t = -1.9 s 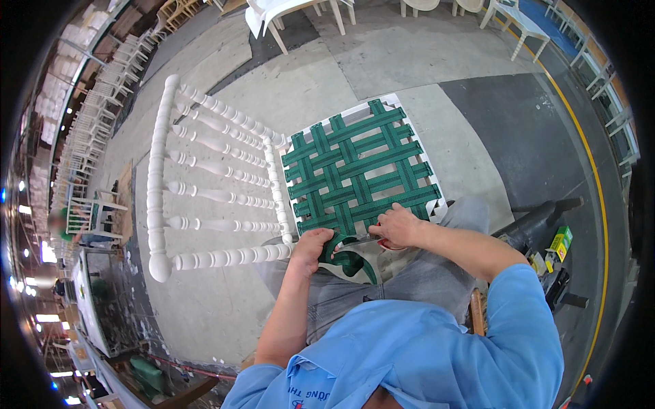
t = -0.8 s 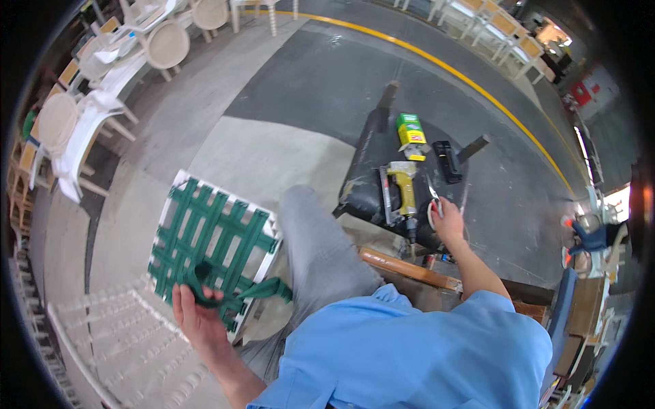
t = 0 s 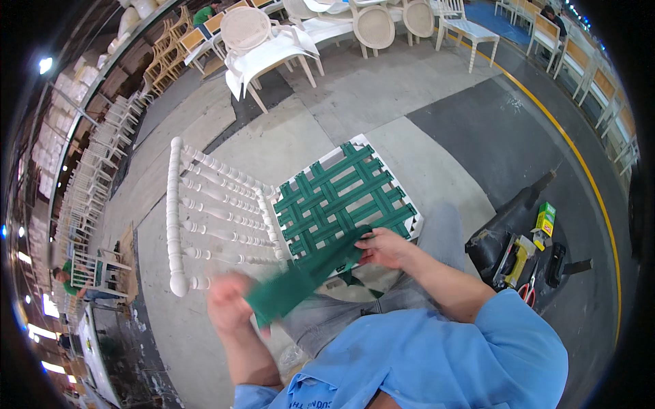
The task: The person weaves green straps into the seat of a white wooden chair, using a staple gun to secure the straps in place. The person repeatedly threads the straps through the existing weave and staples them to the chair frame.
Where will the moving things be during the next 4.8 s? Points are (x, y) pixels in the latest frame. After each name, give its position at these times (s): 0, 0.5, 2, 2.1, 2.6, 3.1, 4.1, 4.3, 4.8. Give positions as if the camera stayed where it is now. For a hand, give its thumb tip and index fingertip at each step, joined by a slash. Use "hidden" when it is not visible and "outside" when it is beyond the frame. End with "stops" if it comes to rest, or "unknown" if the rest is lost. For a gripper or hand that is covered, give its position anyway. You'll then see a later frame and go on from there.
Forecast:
long green webbing strap: (302, 278) (291, 240) (342, 247) (340, 253) (374, 262) (386, 238) (369, 222) stops
left hand: (257, 297)/(270, 286) (273, 234)/(263, 204) (322, 220)/(335, 215) (315, 223)/(327, 219) (361, 238)/(369, 238) (368, 219)/(377, 216) (335, 189)/(345, 185) (336, 189)/(346, 183) (336, 188)/(341, 180)
right hand: (358, 241)/(353, 241) (379, 287)/(380, 285) (356, 268)/(359, 266) (365, 281)/(373, 277) (406, 254)/(402, 246) (387, 210)/(384, 210) (352, 183)/(351, 184) (359, 188)/(359, 187) (349, 182)/(355, 181)

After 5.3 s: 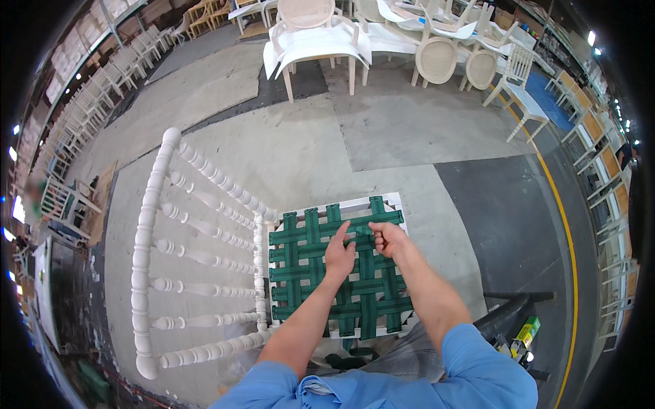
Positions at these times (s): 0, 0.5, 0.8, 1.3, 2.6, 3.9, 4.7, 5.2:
yellow pneumatic staple gun: hidden hidden hidden hidden hidden (416, 233) (362, 208) (357, 208)
left hand: (351, 241)/(349, 225) (361, 225)/(362, 227) stops
right hand: (366, 222)/(374, 228) (368, 229)/(368, 223) (365, 231)/(364, 225) (362, 223)/(362, 221) (501, 319)/(501, 322) (418, 222)/(420, 220) (358, 198)/(362, 204) (353, 199)/(359, 206)

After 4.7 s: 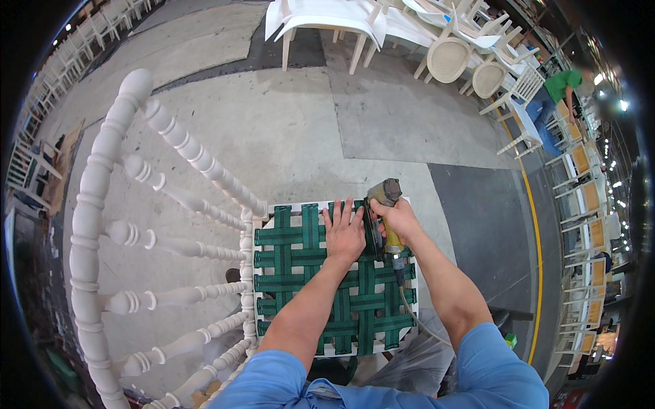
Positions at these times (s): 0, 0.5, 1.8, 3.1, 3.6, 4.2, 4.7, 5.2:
white wooden chair with green woven seat: (283, 274) (283, 274) (283, 274) (281, 258) (288, 256) stops
long green webbing strap: (366, 305) (367, 303) (361, 335) (346, 346) (352, 343) (359, 352) (349, 353) (347, 349)
yellow pneumatic staple gun: (387, 220) (384, 220) (499, 354) (472, 382) stops
left hand: (361, 222)/(361, 205) (360, 224)/(359, 211) (367, 346)/(369, 350) (348, 316)/(344, 317) (359, 326)/(344, 318) (368, 362)/(362, 362) (353, 351)/(349, 340) (363, 338)/(374, 315)
right hand: (371, 199)/(372, 206) (365, 201)/(369, 209) (512, 338)/(507, 337) (478, 355)/(481, 340) (473, 398)/(469, 392) (370, 343)/(367, 344) (339, 343)/(351, 341) (344, 332)/(348, 319)

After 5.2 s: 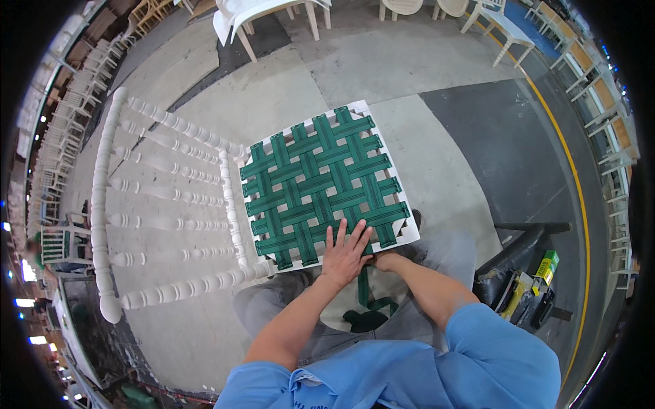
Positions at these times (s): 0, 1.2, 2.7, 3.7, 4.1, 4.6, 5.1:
long green webbing strap: (364, 276) (364, 284) (368, 278) (379, 310) (380, 307) (380, 308) (359, 292)
yellow pneumatic staple gun: (517, 294) (517, 294) (517, 294) (402, 269) (391, 261) (382, 268) (416, 265)
left hand: (371, 256)/(372, 226) (354, 274)/(360, 279) (354, 228)/(365, 226) (354, 228)/(366, 229) (354, 227)/(368, 223) (358, 225)/(371, 224) (370, 273)/(369, 267)
right hand: (362, 262)/(366, 249) (368, 225)/(352, 229) (520, 282)/(523, 286) (384, 260)/(390, 261) (371, 254)/(377, 256) (364, 259)/(371, 261) (400, 247)/(403, 249)

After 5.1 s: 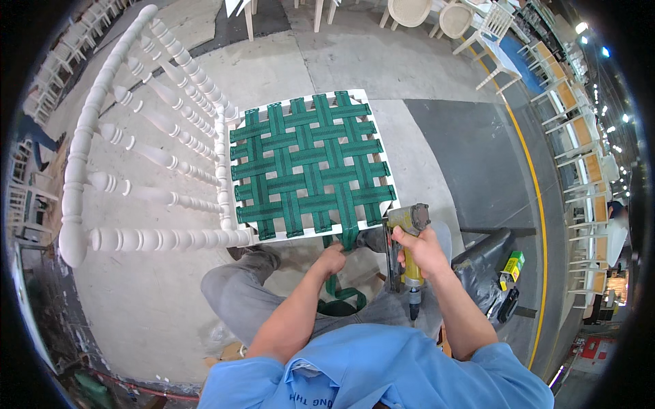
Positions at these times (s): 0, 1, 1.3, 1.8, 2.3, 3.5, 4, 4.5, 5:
long green webbing strap: (334, 278) (312, 247) (307, 249) (322, 253) (375, 270) (497, 319) stops
yellow pneumatic staple gun: (408, 245) (376, 241) (371, 243) (488, 258) (486, 298) stops
left hand: (346, 259)/(345, 253) (338, 196)/(344, 203) (338, 196)/(344, 203) (343, 212)/(346, 215) (347, 247)/(352, 242) (372, 292)/(374, 230) (381, 290)/(387, 220) (389, 309)/(377, 214) (394, 306)/(370, 214)
right hand: (392, 228)/(392, 232) (356, 230)/(362, 232) (349, 233)/(356, 233) (486, 240)/(483, 239) (491, 280)/(482, 283) (388, 305)/(390, 301) (394, 294)/(399, 289) (397, 301)/(404, 289) (397, 294)/(400, 284)

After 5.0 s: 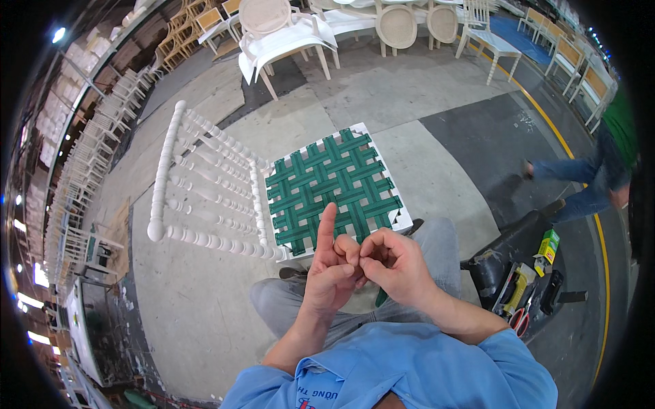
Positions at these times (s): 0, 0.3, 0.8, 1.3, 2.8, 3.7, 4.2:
long green webbing strap: (362, 225) (362, 225) (362, 225) hidden (379, 247) (357, 240) (335, 236)
red-handled scissors: (522, 317) (522, 317) (522, 317) (518, 313) (399, 217) (381, 234) (512, 243)
left hand: (352, 268)/(330, 206) (353, 266)/(329, 207) (366, 252)/(363, 203) (399, 236)/(395, 197) (367, 249)/(363, 244) (346, 225)/(352, 231) (334, 218)/(341, 212)
right hand: (361, 263)/(363, 255) (361, 261)/(364, 254) (453, 248)/(450, 241) (520, 323)/(525, 322) (403, 233)/(403, 210) (387, 234)/(376, 226) (503, 244)/(514, 232)

